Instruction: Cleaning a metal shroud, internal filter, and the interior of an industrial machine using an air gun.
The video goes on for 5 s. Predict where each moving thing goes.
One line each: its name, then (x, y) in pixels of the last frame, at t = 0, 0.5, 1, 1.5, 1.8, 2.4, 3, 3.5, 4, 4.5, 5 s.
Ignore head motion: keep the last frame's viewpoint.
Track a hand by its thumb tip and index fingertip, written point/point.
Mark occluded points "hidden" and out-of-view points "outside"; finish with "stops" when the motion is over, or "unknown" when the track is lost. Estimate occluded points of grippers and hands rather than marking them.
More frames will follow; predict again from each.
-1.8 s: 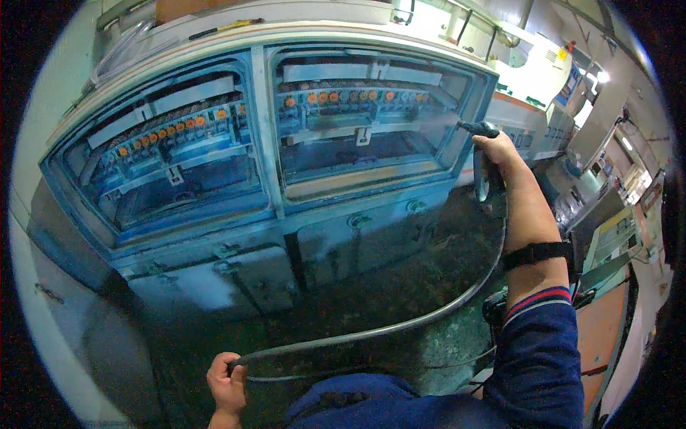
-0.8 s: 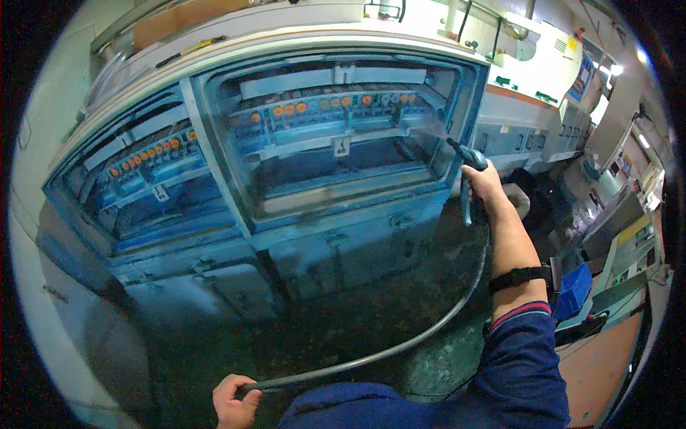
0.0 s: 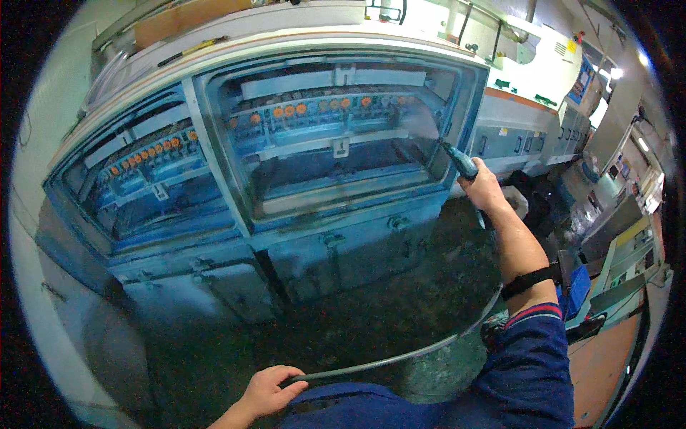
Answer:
blue spray gun: (464, 165) (460, 159) (382, 157) (323, 113) (334, 99) (354, 86) (331, 99) (317, 123) (386, 108) (379, 94) (390, 86)
gray rubber hose: (418, 353) (408, 363) (296, 389) (226, 360) (217, 321) (239, 256) (211, 265) (228, 278) (295, 251) (303, 237) (298, 215)
left hand: (305, 385)/(301, 374) (306, 391)/(306, 376) (214, 380)/(219, 374) (165, 351)/(167, 349) (139, 317)/(142, 314) (147, 270)/(152, 271) (154, 264)/(159, 267) (180, 283)/(187, 280) (219, 273)/(224, 270) (213, 263)/(216, 259) (213, 244)/(216, 241)
right hand: (462, 178)/(472, 160) (466, 175)/(470, 156) (390, 175)/(399, 157) (324, 133)/(343, 116) (319, 115)/(342, 115) (340, 96)/(357, 96) (318, 110)/(339, 103) (318, 143)/(331, 124) (388, 120)/(402, 106) (376, 103)/(384, 97) (383, 94)/(394, 93)

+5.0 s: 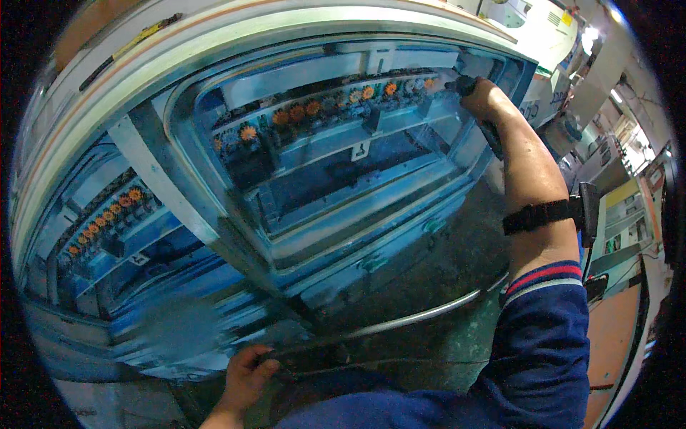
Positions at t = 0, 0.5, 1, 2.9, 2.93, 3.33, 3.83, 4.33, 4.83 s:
blue spray gun: (467, 89) (492, 102) (449, 122) (419, 413) (423, 408) (446, 388) (408, 378) (363, 412) (354, 418)
gray rubber hose: (413, 319) (421, 325) (404, 382) outside outside outside outside outside outside
left hand: (276, 364)/(271, 352) (283, 367)/(277, 355) (264, 398)/(258, 384) outside outside outside outside outside outside
right hand: (462, 101)/(468, 97) (489, 114)/(489, 106) (448, 144)/(454, 131) (422, 425)/(441, 403) (426, 421)/(447, 397) (419, 402)/(439, 383) (382, 393)/(408, 370) (371, 424)/(391, 402) (379, 426)/(381, 411)

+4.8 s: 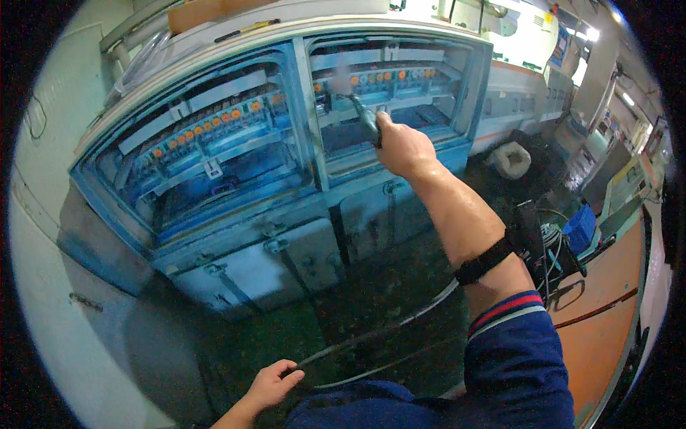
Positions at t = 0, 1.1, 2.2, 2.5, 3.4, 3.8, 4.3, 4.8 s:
blue spray gun: (370, 122) (393, 98) (263, 182) (233, 182) (249, 131) (219, 125) (225, 122) (241, 108)
gray rubber hose: (402, 323) (396, 297) (330, 374) (273, 374) (244, 314) (200, 302) (207, 289) (219, 252)
left hand: (303, 375)/(299, 372) (315, 364)/(311, 359) (259, 387)/(259, 378) (219, 381)/(223, 376) (202, 344)/(207, 345) (187, 335)/(199, 339) (199, 334)/(210, 337) (202, 314)/(212, 319)
right hand: (385, 145)/(383, 127) (405, 115)/(406, 98) (286, 193)/(287, 176) (247, 194)/(251, 178) (241, 146)/(256, 135) (211, 140)/(228, 127) (218, 136)/(232, 129) (234, 120)/(244, 109)

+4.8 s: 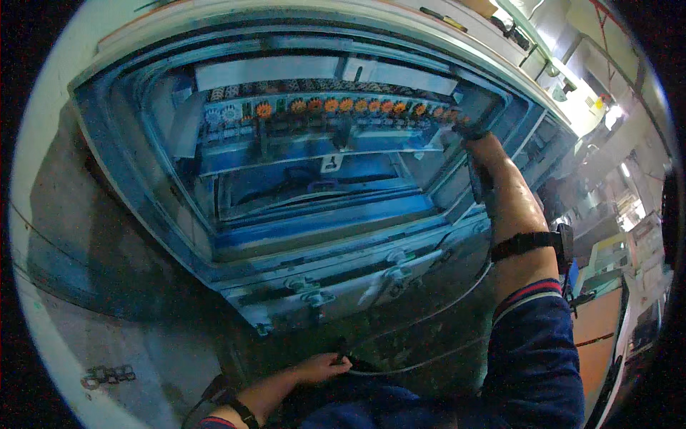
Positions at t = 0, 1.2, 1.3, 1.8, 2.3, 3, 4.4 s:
blue spray gun: (472, 135) (506, 271) (510, 280) (562, 330) (558, 334) (592, 301) (563, 288)
gray rubber hose: (439, 311) hidden hidden hidden hidden (540, 351) (544, 316)
left hand: (350, 368)/(347, 367) (301, 357)/(301, 353) (297, 358)/(297, 355) (337, 380)/(332, 377) (412, 370)/(407, 364) (489, 349)/(488, 335) (521, 313)/(515, 307)
right hand: (461, 144)/(465, 133) (510, 291)/(521, 255) (513, 303)/(524, 267) (550, 365)/(568, 333) (548, 360)/(566, 335) (584, 314)/(593, 305) (562, 288)/(560, 288)

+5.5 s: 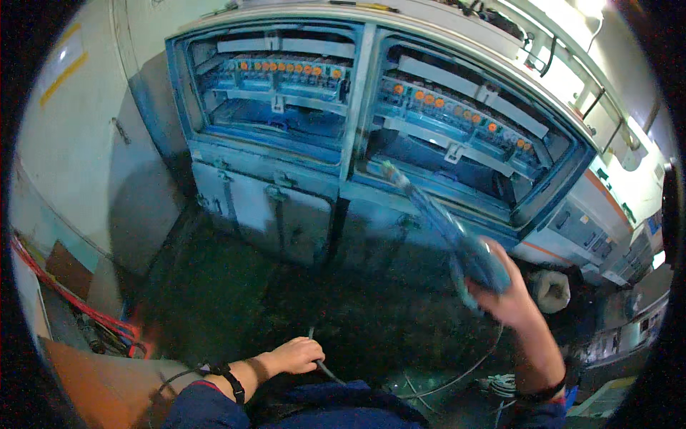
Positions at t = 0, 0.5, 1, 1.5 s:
blue spray gun: (466, 249) (365, 87) (336, 83) (339, 96)
gray rubber hose: (456, 380) (409, 344) (360, 336) (363, 292)
left hand: (315, 366)/(320, 360) (327, 353)/(323, 341) (292, 344)/(290, 337) (291, 319)/(290, 313)
right hand: (473, 287)/(478, 243) (381, 98)/(373, 89) (354, 97)/(361, 96) (355, 101)/(362, 102)

